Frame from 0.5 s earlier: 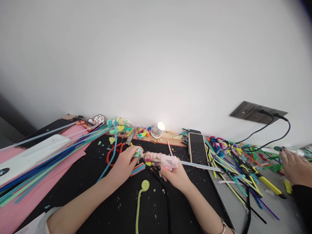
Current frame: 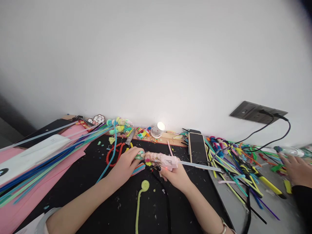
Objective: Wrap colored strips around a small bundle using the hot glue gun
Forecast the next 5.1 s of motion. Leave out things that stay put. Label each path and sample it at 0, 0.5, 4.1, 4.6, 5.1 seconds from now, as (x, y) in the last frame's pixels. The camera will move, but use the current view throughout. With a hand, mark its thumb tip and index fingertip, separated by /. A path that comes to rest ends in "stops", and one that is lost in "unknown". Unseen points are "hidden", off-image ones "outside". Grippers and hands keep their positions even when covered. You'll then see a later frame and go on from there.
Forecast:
right hand: (157, 166)/(155, 167) (157, 165)/(159, 172) (157, 164)/(154, 161) (156, 165)/(153, 163) (157, 165)/(154, 161)

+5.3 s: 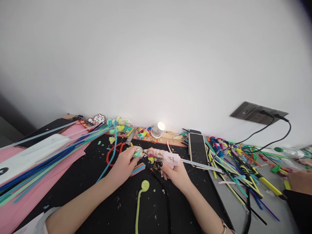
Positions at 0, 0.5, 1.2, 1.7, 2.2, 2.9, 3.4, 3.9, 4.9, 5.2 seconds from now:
small green and teal pipe cleaner bundle: (138, 153) (141, 155) (138, 153) (138, 152) (139, 151) (137, 150) (141, 153) (142, 157) (145, 159) (146, 160)
yellow-green pipe cleaner with a coiled end: (138, 200) (138, 200) (138, 200) (138, 200) (139, 202) (139, 183) (139, 184) (165, 184) (167, 179) (167, 180)
left hand: (140, 154)/(143, 153) (141, 156)/(146, 154) (140, 153)/(142, 154) (139, 152)/(141, 153) (139, 152)/(142, 147) (138, 151)/(141, 147) (142, 155)/(146, 153) (146, 159)/(146, 159) (146, 161)/(148, 160) (146, 162)/(150, 162)
right hand: (158, 163)/(156, 163) (158, 164)/(156, 166) (168, 158)/(164, 153) (166, 160)/(164, 153) (146, 192)/(148, 185) (152, 179)/(153, 171) (154, 176)/(162, 165) (159, 167)/(156, 164) (157, 163)/(156, 164) (157, 163)/(158, 163)

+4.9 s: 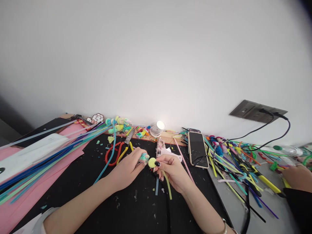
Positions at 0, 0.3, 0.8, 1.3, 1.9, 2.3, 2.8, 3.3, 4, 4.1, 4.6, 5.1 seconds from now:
yellow-green pipe cleaner with a coiled end: (166, 178) (166, 179) (166, 181) (167, 183) (157, 168) (159, 173) (159, 171) (158, 175) (158, 180) (154, 180) (153, 176) (163, 172)
left hand: (145, 160)/(147, 159) (145, 161)/(149, 161) (146, 164)/(150, 164) (147, 165)/(150, 166) (149, 161)/(149, 162) (148, 161)/(150, 162) (146, 160)/(145, 162) (144, 160)/(146, 161) (145, 159)/(149, 157) (145, 159)/(149, 153) (146, 159)/(150, 153) (146, 161)/(149, 157)
right hand: (156, 162)/(155, 163) (156, 162)/(157, 162) (154, 162)/(158, 162) (152, 163)/(157, 162) (157, 169)/(152, 152) (155, 175)/(147, 153) (154, 175)/(151, 150) (152, 177)/(146, 152) (157, 165)/(148, 153) (156, 165)/(148, 153) (157, 166)/(151, 153) (160, 170)/(152, 164)

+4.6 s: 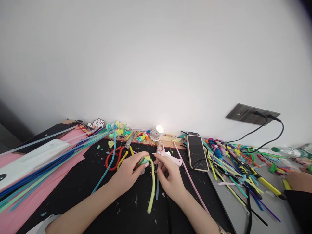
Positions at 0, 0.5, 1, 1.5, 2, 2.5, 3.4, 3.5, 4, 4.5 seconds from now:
small green and teal pipe cleaner bundle: (145, 161) (146, 163) (146, 163) (147, 161) (146, 158) (146, 158) (145, 161) (145, 160) (140, 152) (139, 152)
yellow-green pipe cleaner with a coiled end: (154, 179) (163, 175) (169, 170) (168, 165) (166, 165) (165, 166) (164, 165) (163, 164) (147, 168) (143, 171)
left hand: (147, 163)/(151, 156) (147, 165)/(149, 161) (147, 165)/(150, 163) (148, 164)/(148, 158) (148, 158)/(147, 151) (146, 157)/(149, 152) (150, 165)/(151, 158) (147, 160)/(149, 155) (134, 146)/(144, 147) (135, 147)/(140, 148)
right hand: (157, 169)/(152, 156) (161, 173)/(153, 167) (160, 166)/(158, 165) (160, 162)/(160, 166) (158, 162)/(158, 166) (156, 164)/(157, 169) (158, 163)/(158, 168) (156, 165)/(156, 168) (169, 163)/(167, 151) (167, 159)/(166, 152)

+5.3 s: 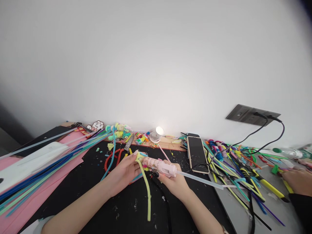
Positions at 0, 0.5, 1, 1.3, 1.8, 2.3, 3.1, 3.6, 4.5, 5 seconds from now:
pink hot glue gun: (162, 166) (164, 165) (164, 164) (164, 164) (164, 164) (164, 164) (165, 164) (166, 159) (160, 156) (164, 160)
small green and teal pipe cleaner bundle: (141, 157) (141, 156) (141, 157) (141, 158) (140, 159) (140, 160) (140, 160) (142, 160) (143, 156) (147, 162)
yellow-green pipe cleaner with a coiled end: (146, 181) (147, 181) (145, 183) (143, 185) (134, 185) (133, 184) (129, 180) (129, 180) (151, 177) (165, 180)
left hand: (140, 152)/(143, 155) (139, 153)/(142, 155) (141, 154)/(142, 155) (140, 154)/(140, 156) (138, 153)/(145, 153) (139, 154)/(139, 157) (139, 153)/(143, 156) (139, 152)/(140, 157) (142, 153)/(143, 153) (147, 159)/(148, 159)
right hand: (157, 171)/(156, 172) (158, 170)/(156, 172) (158, 169)/(156, 170) (159, 169)/(157, 171) (159, 169)/(157, 172) (159, 169)/(157, 172) (159, 168)/(157, 172) (162, 163)/(160, 164) (153, 173)/(156, 161) (158, 171)/(156, 178)

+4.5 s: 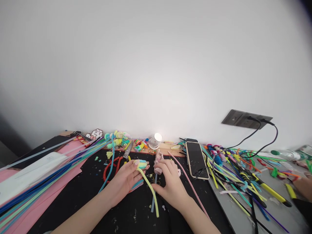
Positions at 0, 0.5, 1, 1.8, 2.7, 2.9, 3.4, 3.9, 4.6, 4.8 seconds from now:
small green and teal pipe cleaner bundle: (142, 164) (146, 171) (143, 167) (145, 171) (146, 176) (147, 177) (148, 180) stops
yellow-green pipe cleaner with a coiled end: (150, 186) (164, 188) (149, 191) (165, 187) (165, 175) (165, 175) (162, 178) (162, 178) (159, 182) (160, 183)
left hand: (140, 161)/(142, 162) (146, 168)/(147, 167) (143, 166)/(145, 168) (147, 170)/(145, 171) (148, 182)/(147, 173) (147, 183)/(146, 176) (147, 186)/(147, 182) (146, 185)/(148, 184) (145, 184)/(150, 182) (143, 183)/(149, 182)
right hand: (152, 181)/(154, 169) (157, 179)/(155, 186) (156, 180)/(153, 186) (154, 180)/(154, 186) (158, 173)/(157, 182) (158, 175)/(157, 187) (156, 180)/(155, 188) (157, 180)/(156, 191) (154, 184)/(153, 194) (153, 185)/(151, 195)

